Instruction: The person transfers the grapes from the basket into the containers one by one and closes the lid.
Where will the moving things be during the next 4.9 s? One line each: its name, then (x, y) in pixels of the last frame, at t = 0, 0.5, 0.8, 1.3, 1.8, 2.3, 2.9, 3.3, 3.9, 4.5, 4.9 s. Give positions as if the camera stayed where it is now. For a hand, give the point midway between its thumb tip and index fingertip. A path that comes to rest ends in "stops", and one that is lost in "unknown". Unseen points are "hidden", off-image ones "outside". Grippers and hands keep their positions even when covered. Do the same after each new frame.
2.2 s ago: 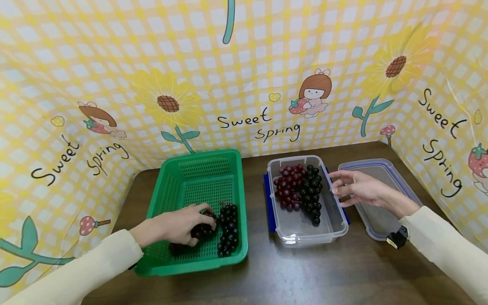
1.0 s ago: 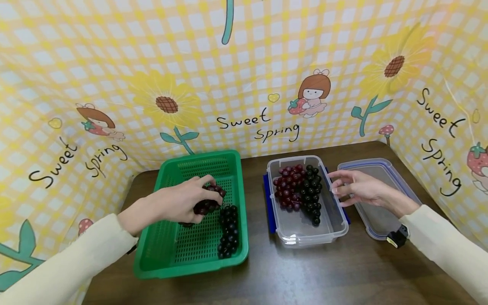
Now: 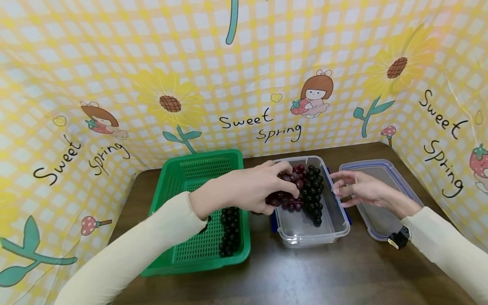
dark red grape bunch: (280, 197) (307, 194) (317, 198) (314, 217) (314, 226) (311, 229) (311, 229) (310, 228) stops
left hand: (277, 203) (304, 202) (313, 206) (314, 222) (313, 231) (312, 234) (309, 235) (309, 232) (276, 198) (233, 210) (227, 221)

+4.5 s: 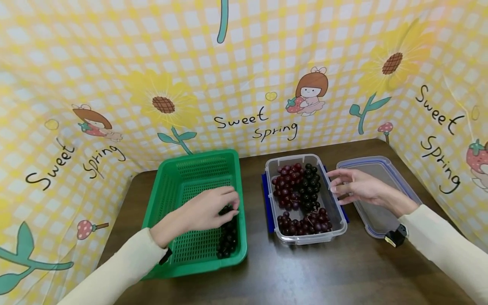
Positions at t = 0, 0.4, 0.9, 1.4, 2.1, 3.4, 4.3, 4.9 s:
black grape bunch: (227, 234) (227, 234) (228, 231) (228, 231) (228, 231) (223, 226) (216, 213) (218, 194)
left hand: (229, 211) (224, 222) (226, 233) (228, 233) (228, 231) (218, 226) (211, 215) (215, 197)

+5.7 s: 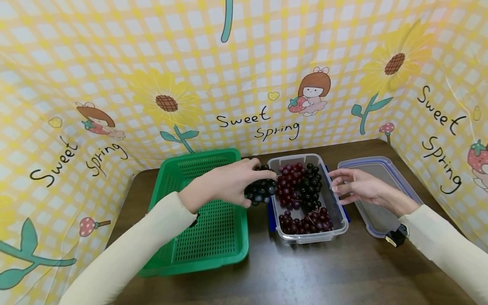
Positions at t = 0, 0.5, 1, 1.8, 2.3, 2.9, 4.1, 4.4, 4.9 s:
black grape bunch: (260, 186) (280, 193) (301, 200) (295, 209) stops
left hand: (255, 191) (274, 196) (292, 198) (288, 207) (286, 208) (288, 207) (326, 175) (351, 177) (375, 192)
right hand: (320, 181) (320, 181) (320, 181) (321, 181) (320, 181) (320, 181) (336, 167) (360, 162) (384, 173)

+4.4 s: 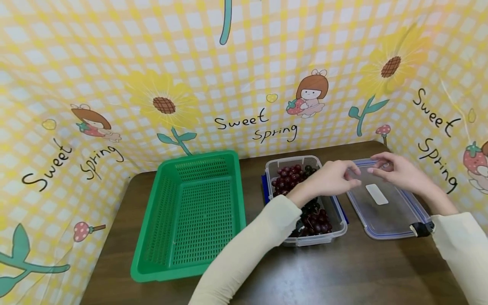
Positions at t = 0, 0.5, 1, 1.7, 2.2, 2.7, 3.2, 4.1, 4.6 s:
clear lid with blue seal: (379, 196) (379, 196) (379, 196) (379, 196) (380, 195) (380, 196) (385, 195) (386, 179) (363, 174)
left hand: (350, 179) (373, 194) unknown
right hand: (358, 164) (381, 174) (386, 180) (381, 182) (382, 184) (388, 184) (396, 186) (403, 170) (383, 159)

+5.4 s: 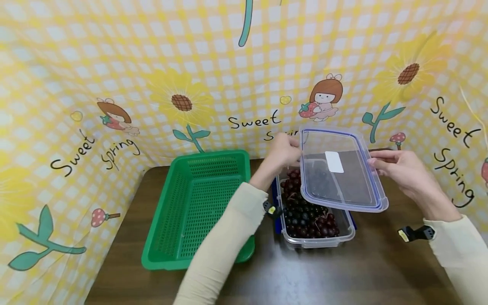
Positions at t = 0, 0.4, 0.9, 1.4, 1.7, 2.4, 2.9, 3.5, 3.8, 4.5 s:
clear lid with blue seal: (339, 167) (322, 173) (310, 175) (304, 157) (308, 142) (314, 160) (308, 171) (311, 187) (314, 192) (313, 194)
left hand: (290, 155) (276, 164) (264, 167) (261, 159) (261, 149) (264, 161) (262, 159) (272, 177) (275, 185) (275, 190)
right hand: (356, 157) (339, 160) (329, 164) (332, 153) (338, 144) (338, 153) (328, 162) (324, 178) (325, 182) (325, 184)

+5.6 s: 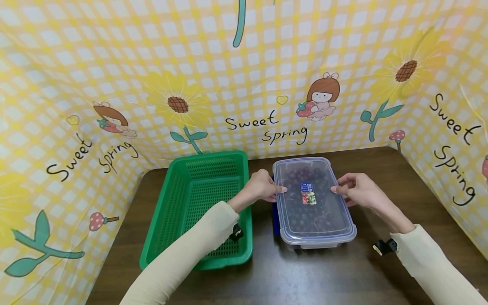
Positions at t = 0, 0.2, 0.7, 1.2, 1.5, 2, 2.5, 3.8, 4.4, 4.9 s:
left hand: (273, 193) (273, 193) (271, 189) (270, 185) (269, 183) (272, 189) (274, 189) (274, 192) stops

